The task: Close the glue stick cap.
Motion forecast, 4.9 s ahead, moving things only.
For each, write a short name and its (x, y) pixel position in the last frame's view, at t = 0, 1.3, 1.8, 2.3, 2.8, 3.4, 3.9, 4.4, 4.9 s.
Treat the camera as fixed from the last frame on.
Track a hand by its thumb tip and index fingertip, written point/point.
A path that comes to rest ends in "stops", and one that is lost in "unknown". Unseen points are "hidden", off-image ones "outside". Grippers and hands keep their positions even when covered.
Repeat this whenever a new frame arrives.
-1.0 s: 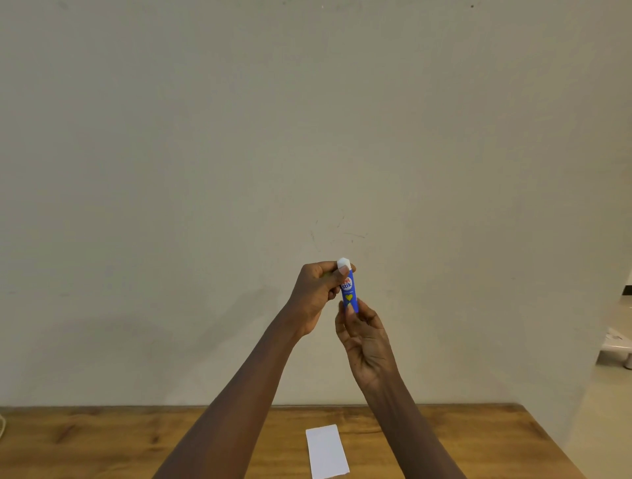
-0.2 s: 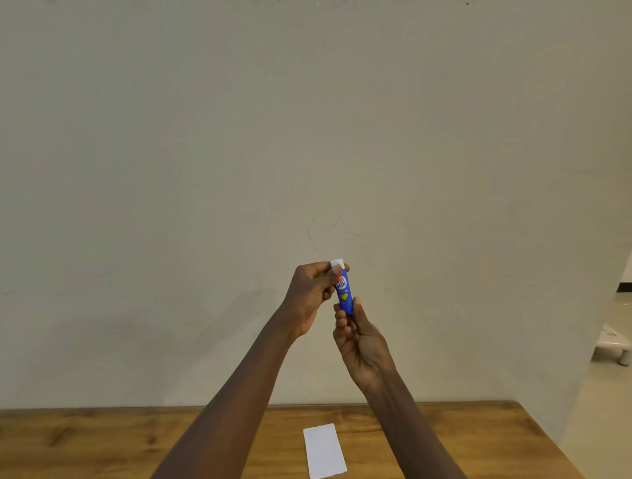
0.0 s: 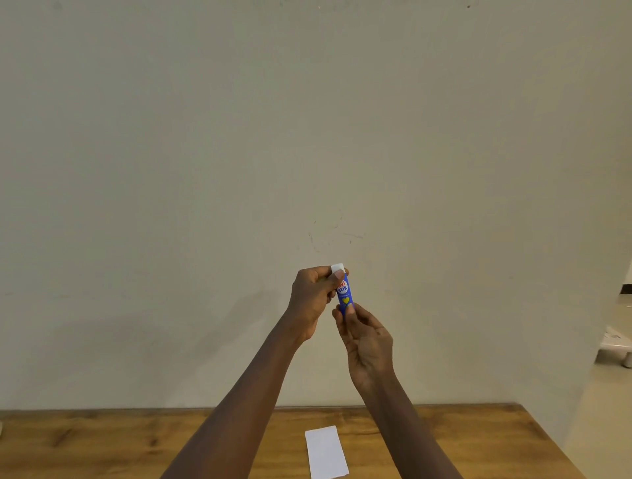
blue glue stick: (344, 292) (344, 295) (345, 291) (352, 295) (336, 296) (338, 294) (345, 329) (374, 421) (382, 450)
yellow glue stick cap: hidden hidden hidden hidden (315, 266) (327, 263) (340, 302) (378, 405) (385, 437)
left hand: (340, 269)/(347, 276) (338, 271)/(341, 279) (339, 265)/(348, 273) (350, 269)/(358, 273) (322, 256)/(329, 240) (336, 257)/(336, 237) (354, 304)/(353, 278) (333, 416)/(318, 386) (314, 456)/(300, 426)
right hand: (346, 309)/(346, 302) (344, 318)/(350, 307) (370, 299)/(339, 310) (361, 306)/(346, 306) (352, 310)/(344, 306) (349, 306)/(343, 303) (336, 330)/(340, 323) (368, 421)/(373, 423) (376, 456)/(383, 450)

